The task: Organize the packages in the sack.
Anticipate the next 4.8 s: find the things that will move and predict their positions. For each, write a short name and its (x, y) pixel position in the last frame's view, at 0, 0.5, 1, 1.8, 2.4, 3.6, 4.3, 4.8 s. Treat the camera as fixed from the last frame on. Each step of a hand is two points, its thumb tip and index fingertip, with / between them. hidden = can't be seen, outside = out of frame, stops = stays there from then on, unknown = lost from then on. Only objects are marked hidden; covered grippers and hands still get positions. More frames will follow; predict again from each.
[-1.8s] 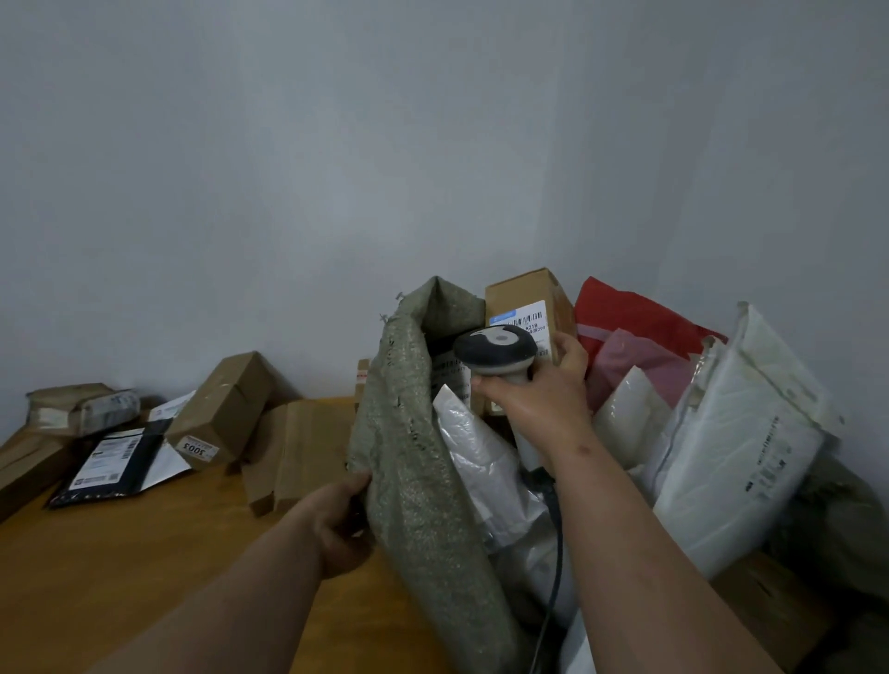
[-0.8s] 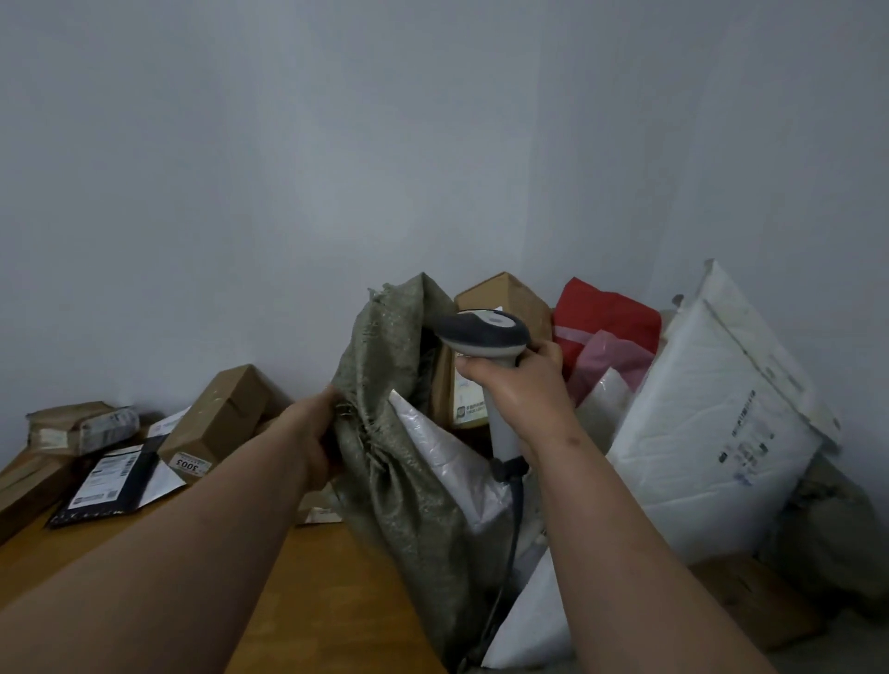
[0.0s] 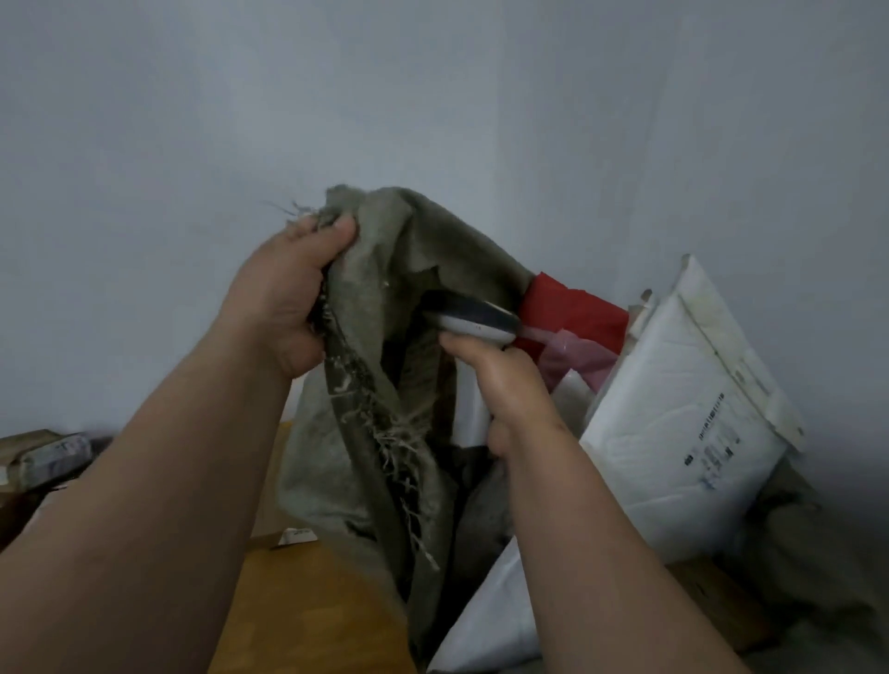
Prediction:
gray and black barcode scanner: (469, 345) (497, 354) (873, 637) outside (839, 625) (801, 409) (793, 320) outside
green woven sack: (389, 431) (408, 475) (441, 477) (465, 488) (475, 500) (461, 525) (456, 523) (458, 472)
cardboard box with blue-marked label: (469, 380) (484, 425) stops
large white padded mailer: (674, 438) (674, 438) (674, 438) (674, 438) (674, 438) (614, 439) (597, 445) (573, 410)
left hand: (353, 221)/(377, 217) (374, 386)/(357, 370) (393, 586)/(394, 591) (502, 664)/(508, 652) (649, 486)/(514, 418) (661, 510)/(590, 397) (706, 475)/(582, 425) (713, 409)/(626, 378)
right hand: (435, 340)/(450, 351) (453, 352)/(460, 349) (780, 595)/(766, 579) outside (801, 601)/(773, 601) (767, 404)/(753, 402) (751, 317)/(735, 305) (848, 154)/(808, 149)

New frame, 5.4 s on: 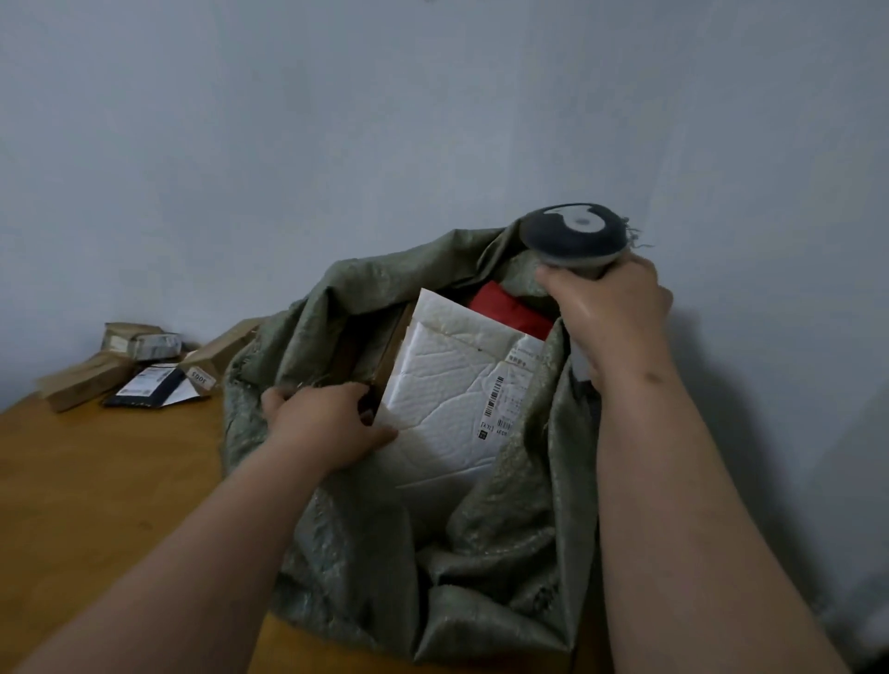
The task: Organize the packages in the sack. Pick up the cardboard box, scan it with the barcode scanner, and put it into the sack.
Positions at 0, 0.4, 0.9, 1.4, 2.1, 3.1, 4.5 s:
gray and black barcode scanner: (575, 256) (356, 307) outside (143, 398) (255, 383) (206, 457) (134, 422)
green woven sack: (424, 472) (454, 449) (511, 446) stops
wide flat cardboard box: (271, 402) (271, 402) (271, 402) (271, 402) (266, 384) (201, 482) (123, 445)
thin flat cardboard box: (250, 395) (250, 395) (250, 395) (250, 395) (250, 395) (165, 459) (40, 443)
left hand: (395, 417)/(370, 387) (267, 437)/(282, 403) (10, 470)/(20, 430) (50, 446)/(55, 439) (215, 411)/(215, 420) (143, 485)/(138, 495) (19, 459)/(32, 472)
right hand: (542, 257)/(556, 268) (295, 323)/(322, 325) outside (115, 397)/(125, 411) (239, 382)/(255, 378) (187, 455)/(196, 472) (88, 439)/(112, 428)

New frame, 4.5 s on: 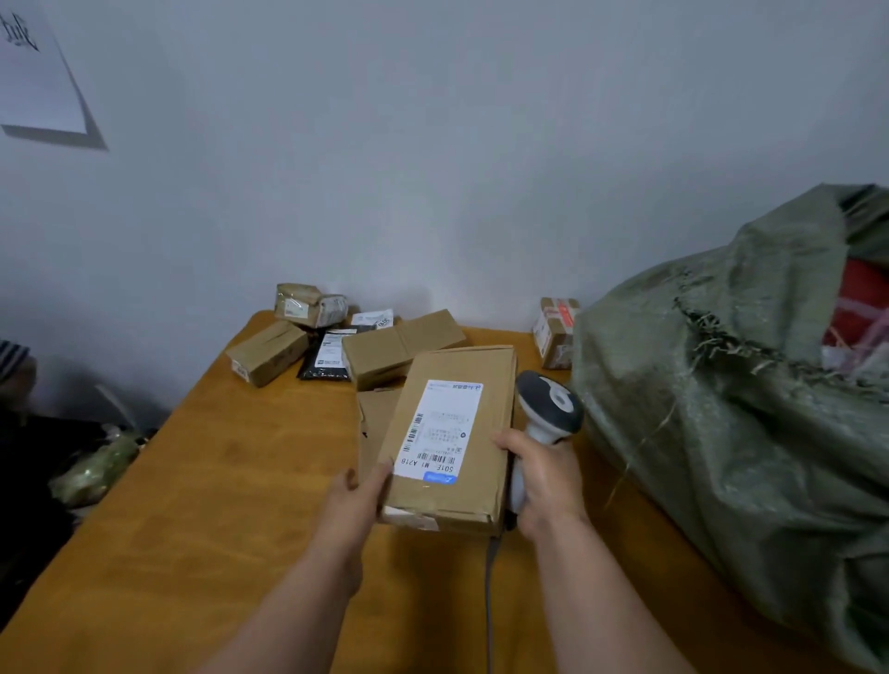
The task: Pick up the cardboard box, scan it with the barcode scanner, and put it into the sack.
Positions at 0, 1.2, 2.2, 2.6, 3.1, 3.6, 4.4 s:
gray and black barcode scanner: (545, 421) (475, 443) (706, 400) outside outside (605, 335) (420, 419)
wide flat cardboard box: (449, 436) (391, 366) (554, 241) outside outside stops
left hand: (391, 462)/(370, 471) (357, 417)/(357, 417) (523, 315)/(520, 305) outside (887, 281)/(869, 272) (486, 325)/(488, 322) (363, 453)/(360, 455)
right hand: (487, 441)/(505, 427) (441, 456)/(446, 451) (650, 396)/(661, 388) outside outside (565, 331)/(569, 337) (399, 417)/(412, 417)

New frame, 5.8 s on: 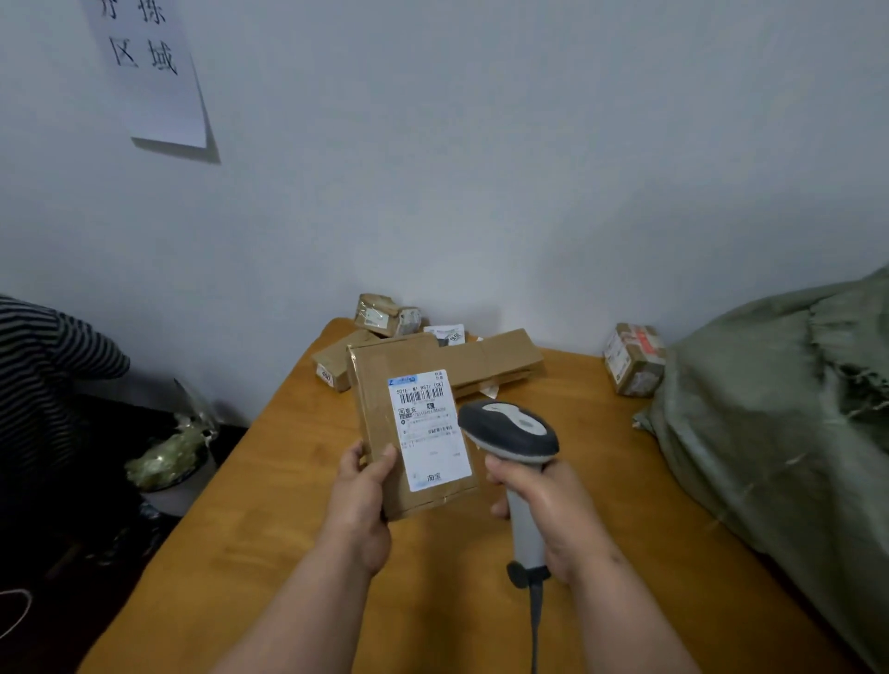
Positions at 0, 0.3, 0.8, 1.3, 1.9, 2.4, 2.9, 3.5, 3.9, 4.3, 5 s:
gray and black barcode scanner: (514, 456) (549, 461) (568, 465) (565, 477) (608, 472) outside outside outside outside outside (878, 327)
green woven sack: (792, 438) (792, 438) (792, 438) (792, 438) (792, 438) (792, 438) (792, 438) (792, 438) outside outside (840, 490)
thin flat cardboard box: (414, 424) (445, 433) (446, 425) (443, 425) (496, 414) (777, 318) outside outside outside stops
left hand: (395, 446)/(377, 433) (427, 456)/(404, 440) (430, 448)/(403, 434) (426, 450)/(404, 433) (472, 439)/(449, 418) (706, 370)/(692, 314) outside outside outside/(876, 420) (868, 334)/(849, 326) (715, 324)/(715, 310)
right hand: (475, 458)/(484, 449) (517, 472)/(516, 458) (533, 478)/(540, 466) (533, 493)/(538, 475) (574, 475)/(581, 464) (849, 432)/(863, 423) outside outside outside outside (829, 321)/(823, 327)

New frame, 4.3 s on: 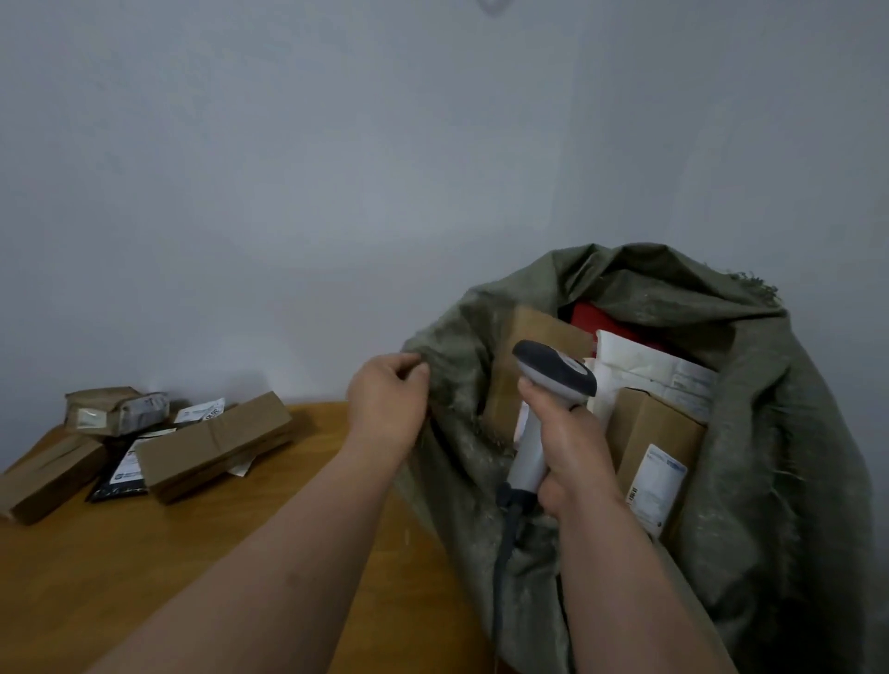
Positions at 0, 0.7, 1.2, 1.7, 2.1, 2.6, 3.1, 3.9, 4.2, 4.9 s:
gray and black barcode scanner: (550, 393) (340, 370) (212, 449) (330, 378) (372, 367) (368, 373) (344, 380) (311, 426) (239, 451) outside
green woven sack: (639, 472) (611, 463) stops
small cardboard box with red tape: (388, 393) (388, 393) (388, 393) (388, 393) (372, 394) (349, 394) (330, 396) (264, 435) (191, 458) outside
left hand: (419, 362)/(419, 354) (278, 383)/(281, 368) (120, 478)/(129, 469) (252, 422)/(259, 419) (319, 407)/(325, 405) (324, 407)/(332, 413) (321, 382)/(307, 382) (258, 450)/(247, 434) (166, 479)/(159, 454) outside
right hand: (520, 374)/(529, 380) (298, 373)/(309, 377) (177, 455)/(193, 459) (313, 378)/(321, 379) (358, 370)/(365, 373) (347, 373)/(366, 383) (327, 376)/(338, 380) (283, 426)/(302, 422) (204, 455)/(228, 440) outside

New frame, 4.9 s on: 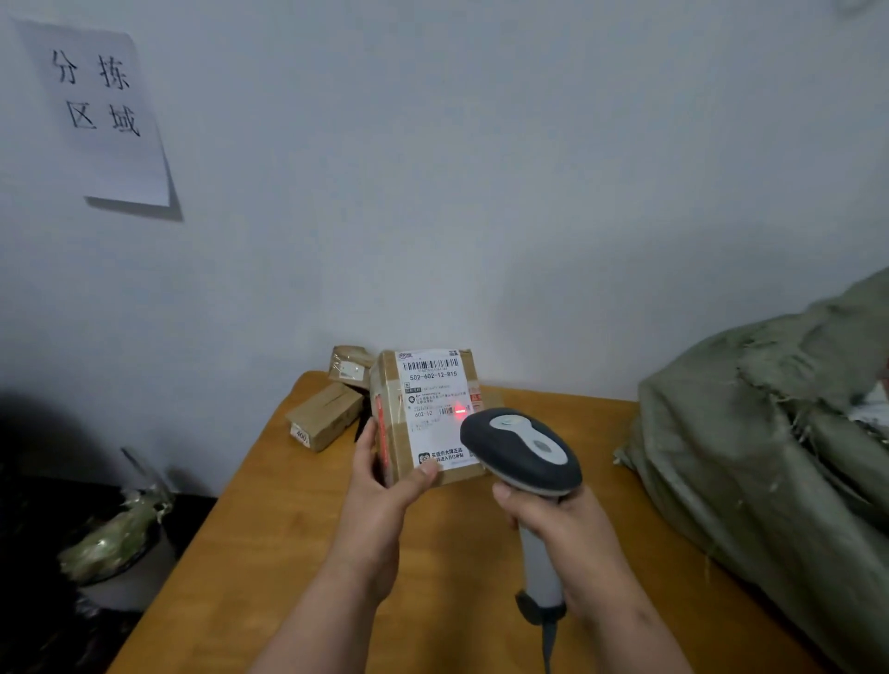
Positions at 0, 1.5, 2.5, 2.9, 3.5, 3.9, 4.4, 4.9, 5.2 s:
gray and black barcode scanner: (525, 474) outside outside (553, 410) (489, 427) (489, 431) (501, 414) (495, 431) (500, 434)
small cardboard box with red tape: (428, 414) outside outside hidden hidden hidden hidden hidden hidden
long cardboard box: (459, 407) (459, 407) (459, 407) (459, 407) (454, 420) (452, 422) (422, 413) (437, 430) (440, 431)
left hand: (447, 473)/(382, 410) outside (716, 314)/(696, 293) (455, 419)/(436, 406) (433, 447)/(402, 395) (431, 453)/(416, 400) (416, 428)/(428, 453) (401, 469)/(406, 446) (428, 466)/(432, 460)
right hand: (486, 500)/(501, 441) outside (849, 348)/(835, 342) (520, 409)/(527, 405) (468, 425)/(473, 430) (469, 430)/(477, 427) (477, 411)/(484, 406) (459, 433)/(460, 436) (463, 443)/(469, 432)

